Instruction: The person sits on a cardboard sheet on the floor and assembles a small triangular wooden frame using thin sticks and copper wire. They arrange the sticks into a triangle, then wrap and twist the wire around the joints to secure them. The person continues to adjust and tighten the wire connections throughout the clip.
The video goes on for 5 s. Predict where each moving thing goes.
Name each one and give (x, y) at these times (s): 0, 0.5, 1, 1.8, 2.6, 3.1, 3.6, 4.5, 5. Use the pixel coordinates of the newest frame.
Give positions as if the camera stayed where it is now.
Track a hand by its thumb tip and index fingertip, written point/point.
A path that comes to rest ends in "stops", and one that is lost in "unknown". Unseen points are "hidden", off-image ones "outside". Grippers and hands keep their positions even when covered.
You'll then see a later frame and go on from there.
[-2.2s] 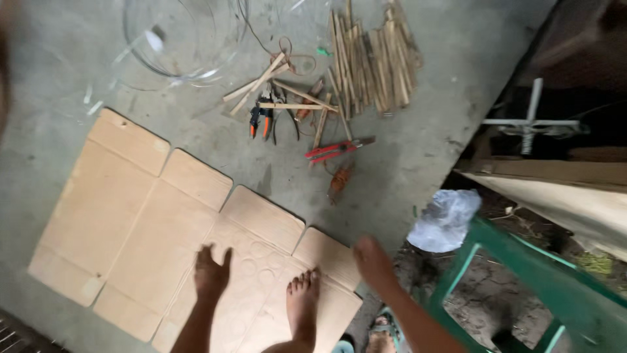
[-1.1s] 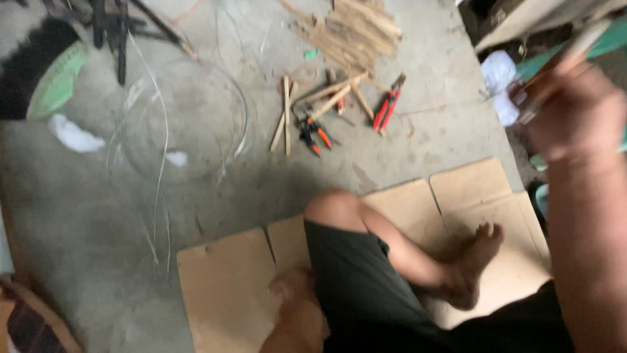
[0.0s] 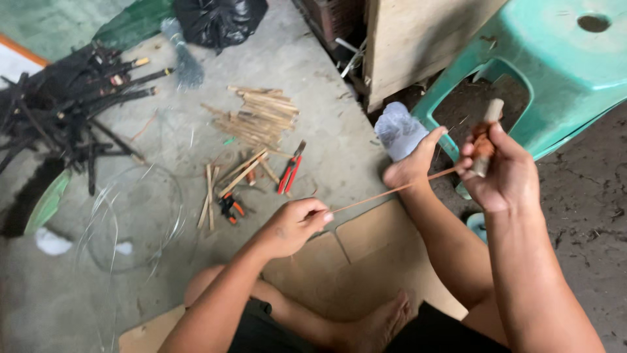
copper wire spool on a wooden stick: (483, 142) (365, 194) (357, 198) stops
pair of wooden sticks tied with wire: (255, 169) (255, 169) (255, 169) (255, 169) (248, 169) (247, 184) (271, 216) (290, 240) (290, 245)
single thin wooden stick: (238, 169) (238, 169) hidden hidden (324, 188) hidden hidden (325, 202) (324, 225)
left hand: (326, 219)/(324, 223) (312, 234)/(314, 233) (255, 171)/(252, 166) (288, 185)/(291, 177) (268, 199)/(267, 194) (233, 227)/(237, 216) (256, 209)/(254, 189) (291, 217)/(295, 211) (293, 220)/(300, 208)
right hand: (498, 123)/(483, 125) (368, 200)/(373, 192) (305, 177)/(320, 168) (315, 202)/(316, 195) (324, 208)/(320, 208) unknown

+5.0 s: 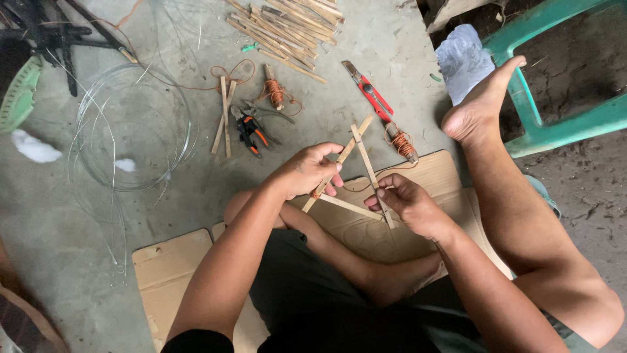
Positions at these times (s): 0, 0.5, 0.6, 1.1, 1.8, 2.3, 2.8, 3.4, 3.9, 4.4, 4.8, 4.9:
pair of wooden sticks tied with wire: (328, 192) (320, 196) (319, 196) (316, 195) (319, 196) (317, 195) (312, 203) (317, 181) (364, 126) (356, 132) stops
single thin wooden stick: (372, 176) (366, 176) (366, 178) (366, 176) (362, 177) (358, 179) (357, 179) (364, 173) (388, 149) (384, 165) (379, 172) (378, 172)
left hand: (339, 166)/(344, 152) (335, 167)/(340, 159) (338, 163)/(343, 158) (340, 156)/(344, 149) (340, 153)/(345, 142) (341, 151)/(346, 147) (345, 153)/(348, 154) (365, 137)/(363, 143) (345, 171)/(334, 153) (337, 195)/(341, 174) (334, 190)/(340, 175) (333, 188)/(339, 172)
right hand: (381, 191)/(377, 191) (375, 192)/(372, 193) (372, 193)/(370, 194) (373, 192)/(370, 192) (368, 192)/(366, 192) (366, 195)/(362, 196) (365, 196)/(363, 194) (365, 191)/(362, 191) (381, 162)/(378, 163) (431, 146)/(430, 136) (430, 148)/(424, 153) (430, 153)/(423, 158)

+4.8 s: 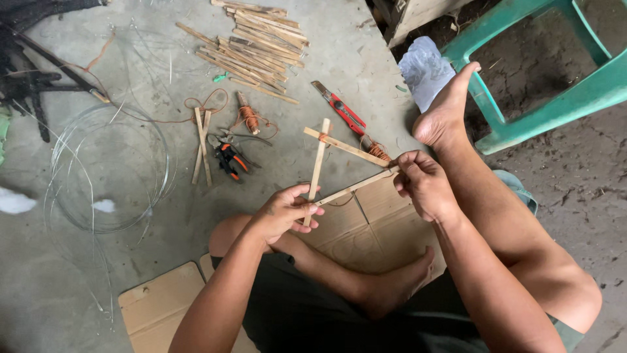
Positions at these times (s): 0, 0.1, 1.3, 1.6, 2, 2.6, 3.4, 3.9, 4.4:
single thin wooden stick: (358, 184) (356, 185) (342, 196) (336, 193) (327, 196) (329, 194) (330, 200) (328, 201) (335, 197)
left hand: (315, 207)/(320, 191) (314, 204)/(319, 188) (301, 202)/(296, 184) (292, 199)/(289, 183) (282, 194)/(283, 184) (287, 196)/(288, 184) (291, 201)/(284, 192) (290, 201)/(289, 197) (294, 201)/(301, 200)
right hand: (402, 157)/(398, 162) (403, 161)/(398, 166) (389, 189)/(388, 187) (387, 188)/(385, 187) (378, 195)/(378, 193) (380, 191)/(379, 192) (379, 190)/(373, 195) (380, 191)/(369, 196) (381, 187)/(375, 190)

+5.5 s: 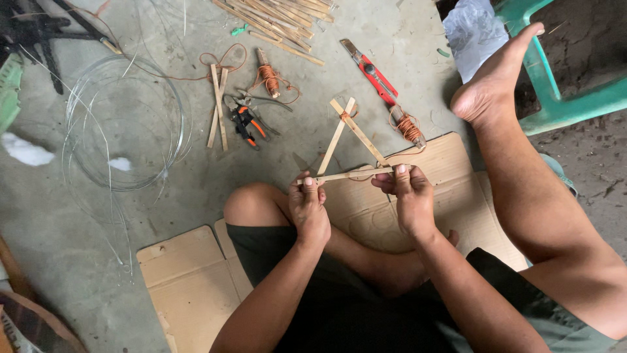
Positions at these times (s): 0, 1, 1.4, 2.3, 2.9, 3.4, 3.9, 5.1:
pair of wooden sticks tied with wire: (347, 126) (348, 125) (349, 124) (344, 122) (340, 126) (362, 170) (326, 220) (303, 224)
single thin wooden stick: (351, 175) (356, 175) (353, 175) (352, 173) (361, 173) (359, 202) (356, 221) (325, 214)
left hand: (309, 178)/(310, 173) (305, 181)/(310, 176) (306, 181)/(308, 176) (303, 180)/(306, 179) (317, 188)/(310, 184) (365, 181)/(355, 154) (376, 190)/(365, 189) (332, 187)/(330, 185)
right hand: (403, 166)/(393, 173) (409, 165)/(396, 173) (409, 166)/(395, 174) (403, 161)/(393, 168) (404, 152)/(400, 160) (385, 159)/(385, 167) (372, 171)/(374, 179) (374, 145)/(374, 141)

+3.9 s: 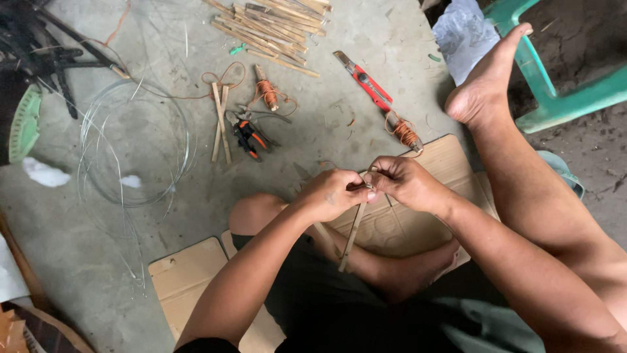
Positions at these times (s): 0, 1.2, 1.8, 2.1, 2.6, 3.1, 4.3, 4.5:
pair of wooden sticks tied with wire: (325, 227) (302, 232) (326, 240) (325, 238) (322, 268) (320, 274) (326, 278) (326, 275)
single thin wooden stick: (355, 227) (324, 222) (355, 238) (351, 227) (349, 251) (351, 258) (355, 259) (356, 256)
left hand: (372, 196)/(362, 195) (328, 195)/(327, 193) (367, 212)/(368, 191) (363, 199)/(355, 197) (359, 222)/(353, 221) (358, 228)/(352, 227) (363, 232)/(357, 234) (365, 230)/(360, 230)
right hand: (367, 178)/(370, 185) (370, 152)/(369, 148) (391, 175)/(382, 175) (396, 177)/(385, 175) (374, 213)/(363, 200) (370, 214)/(362, 208) (388, 210)/(377, 202) (389, 199)/(381, 193)

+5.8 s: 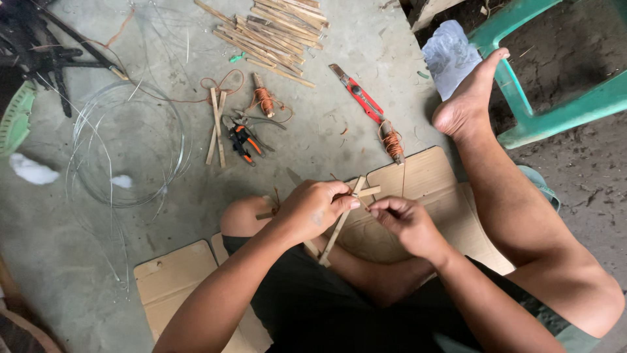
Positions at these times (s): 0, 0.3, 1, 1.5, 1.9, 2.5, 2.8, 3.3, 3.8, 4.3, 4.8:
pair of wooden sticks tied with wire: (312, 243) (277, 202) (291, 224) (300, 257) (259, 197) (290, 239) (267, 200) (309, 240) (311, 235) (308, 231) (292, 209)
single thin wooden stick: (341, 222) (361, 187) (327, 205) (343, 251) (317, 220) (329, 224) (312, 245) (336, 218) (337, 212) (334, 205) (313, 180)
left hand: (359, 202)/(351, 200) (357, 201)/(351, 199) (350, 186)/(342, 182) (368, 232)/(360, 228) (344, 204)/(336, 200) (350, 205)/(342, 201) (354, 216)/(345, 212) (348, 194)/(341, 191) (341, 175)/(338, 177) (340, 179)/(333, 178) (316, 154)/(312, 153)
right hand: (375, 213)/(369, 210) (379, 232)/(374, 225) (358, 218)/(354, 215) (360, 186)/(356, 185) (365, 232)/(357, 228) (352, 214)/(350, 215) (381, 230)/(371, 222) (358, 203)/(352, 200) (362, 192)/(359, 195) (375, 197)/(371, 199) (402, 158)/(401, 152)

